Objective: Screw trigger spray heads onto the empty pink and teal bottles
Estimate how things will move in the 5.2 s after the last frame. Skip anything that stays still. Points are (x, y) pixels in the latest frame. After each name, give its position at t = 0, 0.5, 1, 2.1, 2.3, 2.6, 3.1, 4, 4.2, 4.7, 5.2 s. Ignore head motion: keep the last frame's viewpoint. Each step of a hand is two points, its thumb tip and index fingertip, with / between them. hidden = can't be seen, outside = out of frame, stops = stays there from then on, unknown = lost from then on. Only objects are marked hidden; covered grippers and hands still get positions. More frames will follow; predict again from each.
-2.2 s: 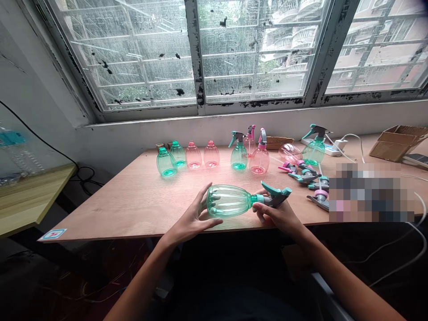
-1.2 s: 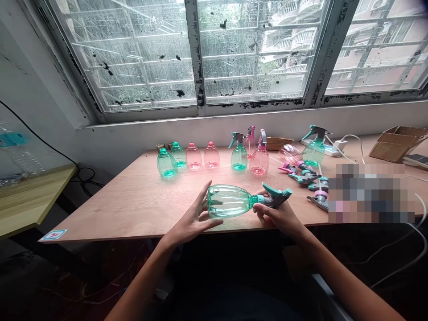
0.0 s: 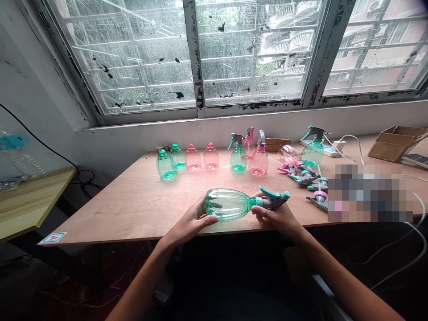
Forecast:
left hand: (220, 216)/(220, 190) (220, 216)/(221, 190) (221, 219)/(221, 190) (221, 221)/(211, 183) (222, 224)/(210, 183) (222, 220)/(212, 183) (222, 220)/(213, 184) (220, 217)/(220, 189) (221, 223)/(212, 184) stops

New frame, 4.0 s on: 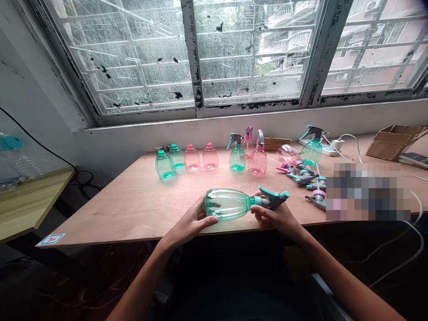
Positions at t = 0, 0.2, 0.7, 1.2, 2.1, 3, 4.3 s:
left hand: (219, 217)/(219, 189) (220, 223)/(211, 184) (220, 224)/(211, 185) (220, 224)/(211, 184) (220, 222)/(212, 184) (220, 220)/(216, 186) (220, 223)/(209, 183)

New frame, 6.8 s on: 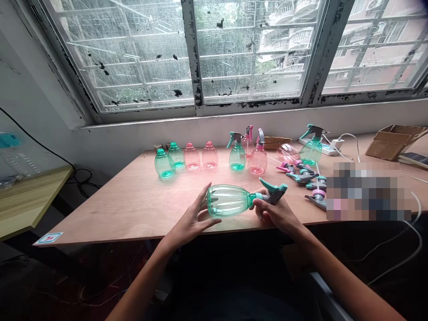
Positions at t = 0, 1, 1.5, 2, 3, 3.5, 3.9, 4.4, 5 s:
teal bottle with trigger spray head: (237, 199) (235, 202) (236, 200) (236, 201) (239, 202) (237, 201) (237, 201) (245, 205) (259, 213)
left hand: (221, 221)/(210, 183) (223, 224)/(214, 185) (221, 222)/(210, 182) (219, 221)/(208, 182) (220, 221)/(213, 184) (219, 217)/(210, 183) (221, 224)/(212, 185) (217, 227)/(210, 191) (231, 260)/(226, 209)
right hand: (253, 200)/(256, 202) (250, 203)/(255, 205) (251, 201)/(256, 205) (250, 204)/(252, 202) (253, 200)/(257, 203) (252, 202)/(256, 203) (253, 202)/(257, 204) (259, 208)/(257, 214) (251, 203)/(255, 214)

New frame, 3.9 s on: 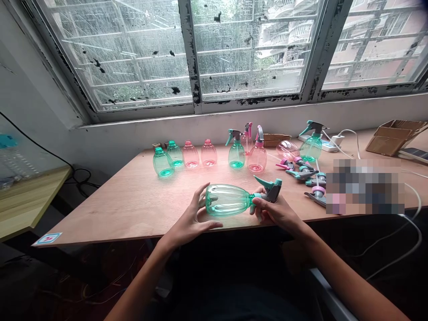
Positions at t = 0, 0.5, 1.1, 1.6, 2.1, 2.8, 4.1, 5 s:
teal bottle with trigger spray head: (234, 200) (240, 204) (255, 212) (255, 216) (265, 202) (258, 204) (252, 156) (252, 156)
pink and gray trigger spray head: (318, 196) (318, 196) (318, 196) (318, 196) (318, 196) (318, 196) (316, 196) (311, 217)
left hand: (220, 222)/(210, 183) (215, 226)/(209, 189) (230, 259)/(224, 207) (200, 203)/(213, 198) (209, 228)/(209, 185) (225, 239)/(207, 196) (252, 173)/(240, 161) (216, 145)/(213, 139)
right hand: (252, 200)/(256, 202) (258, 205)/(256, 212) (250, 201)/(254, 211) (252, 236)/(255, 224) (259, 220)/(262, 217) (257, 198)/(264, 214) (313, 207)/(317, 191) (314, 224)/(305, 198)

